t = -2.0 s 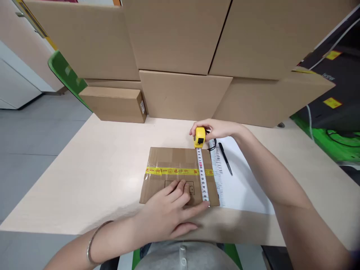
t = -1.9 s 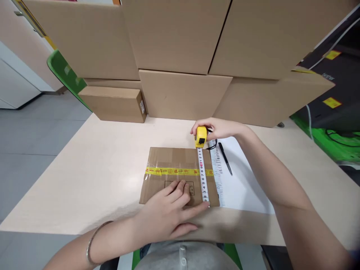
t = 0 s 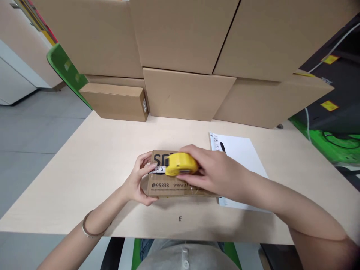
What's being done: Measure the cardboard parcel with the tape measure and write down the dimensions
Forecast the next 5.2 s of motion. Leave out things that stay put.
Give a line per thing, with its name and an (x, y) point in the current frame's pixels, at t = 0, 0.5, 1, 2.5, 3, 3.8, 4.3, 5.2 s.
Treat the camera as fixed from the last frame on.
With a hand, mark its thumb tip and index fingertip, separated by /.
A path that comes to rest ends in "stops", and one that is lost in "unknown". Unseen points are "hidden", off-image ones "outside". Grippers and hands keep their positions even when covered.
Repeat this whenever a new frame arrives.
yellow tape measure: (181, 164) (256, 167) (224, 163) (183, 169) stops
black pen: (223, 149) (223, 149) (223, 149) (228, 153) (250, 164) stops
right hand: (181, 177)/(178, 161) (252, 177)/(251, 167) (221, 175)/(222, 166) (227, 159)/(233, 168) (223, 170)/(232, 170) (222, 173)/(231, 173) stops

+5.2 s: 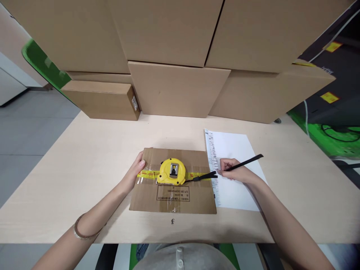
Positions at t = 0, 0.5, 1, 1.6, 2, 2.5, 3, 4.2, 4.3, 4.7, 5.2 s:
yellow tape measure: (172, 172) (172, 172) (172, 172) (165, 177) (145, 172) (150, 171) (228, 173) (202, 175) (207, 193) (210, 209) (200, 139)
black pen: (242, 164) (240, 160) (217, 159) (214, 161) stops
left hand: (145, 159)/(153, 151) (145, 158)/(152, 149) (141, 159)/(152, 153) (131, 158)/(150, 154) (130, 162)/(148, 155) (134, 162)/(149, 155) (141, 167)/(151, 155) (147, 179)/(157, 162) (163, 207)/(175, 185) (185, 240)/(186, 212) (192, 243)/(208, 217)
right hand: (219, 173)/(227, 171) (216, 169)/(227, 171) (215, 157)/(226, 170) (158, 192)/(156, 165) (142, 182)/(124, 164) (148, 179)/(132, 161) (225, 182)/(216, 160) (202, 184)/(194, 173) (214, 202)/(201, 196) (215, 206)/(201, 214) (200, 146)/(193, 143)

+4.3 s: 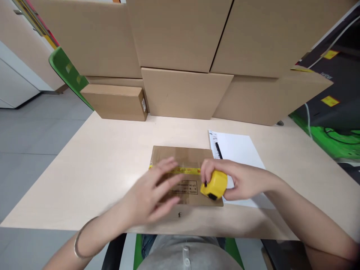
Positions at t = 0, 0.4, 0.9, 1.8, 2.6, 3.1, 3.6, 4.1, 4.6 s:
yellow tape measure: (214, 184) (217, 198) (207, 136) (227, 200) (254, 167) (197, 143) (188, 152) (252, 156) (178, 151)
cardboard parcel with yellow tape and SF logo: (183, 175) (183, 175) (183, 175) (183, 175) (191, 158) (192, 165) stops
left hand: (175, 195)/(186, 174) (194, 226)/(194, 201) (201, 229)/(215, 206) (188, 232)/(208, 209) (160, 158)/(160, 136) (157, 187)/(148, 143) (158, 188)/(157, 155) (158, 185)/(161, 156) (156, 186)/(147, 143)
right hand: (221, 191)/(209, 185) (222, 195)/(209, 201) (207, 141)/(201, 139) (230, 199)/(222, 198) (252, 178)/(247, 159) (191, 156)/(195, 142) (185, 163)/(185, 150) (248, 166)/(247, 159) (178, 163)/(176, 152)

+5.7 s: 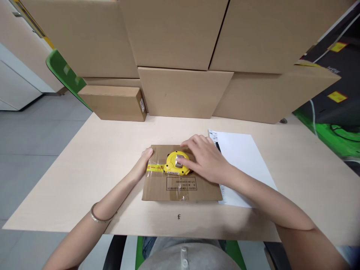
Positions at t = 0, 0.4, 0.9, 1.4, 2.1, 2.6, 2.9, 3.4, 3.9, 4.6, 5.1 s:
black pen: hidden (222, 158) (248, 153) (255, 168) (252, 167) (250, 166) (249, 164) (249, 164) (247, 163) (224, 154) (220, 152)
left hand: (152, 148)/(161, 148) (153, 155)/(159, 144) (154, 154)/(159, 142) (153, 155)/(159, 144) (153, 156)/(160, 146) (153, 155)/(160, 145) (153, 155)/(160, 145) (153, 155)/(160, 145) (153, 156)/(159, 145) (152, 156)/(156, 141) (143, 153)/(161, 151)
right hand: (177, 156)/(184, 151) (220, 160)/(230, 168) (227, 158)/(234, 162) (222, 169)/(234, 171) (221, 171)/(232, 173) (221, 171)/(232, 173) (221, 172)/(232, 172) (223, 172)/(233, 172) (223, 172)/(233, 171) (222, 162)/(235, 173) (178, 170)/(181, 152)

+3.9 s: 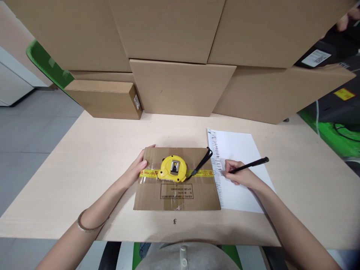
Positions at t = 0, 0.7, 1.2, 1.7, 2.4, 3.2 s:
yellow tape measure: (173, 169) (173, 169) (173, 168) (145, 168) (232, 167) (196, 176)
black pen: (246, 166) (223, 155) (218, 159) (218, 159) (218, 159) hidden
left hand: (146, 159)/(154, 146) (146, 159)/(150, 142) (135, 156)/(155, 153) (134, 156)/(153, 147) (144, 167)/(155, 154) (148, 169)/(152, 147)
right hand: (221, 174)/(231, 173) (221, 163)/(233, 175) (172, 176)/(177, 155) (142, 179)/(132, 161) (230, 179)/(229, 168) (195, 184)/(188, 176)

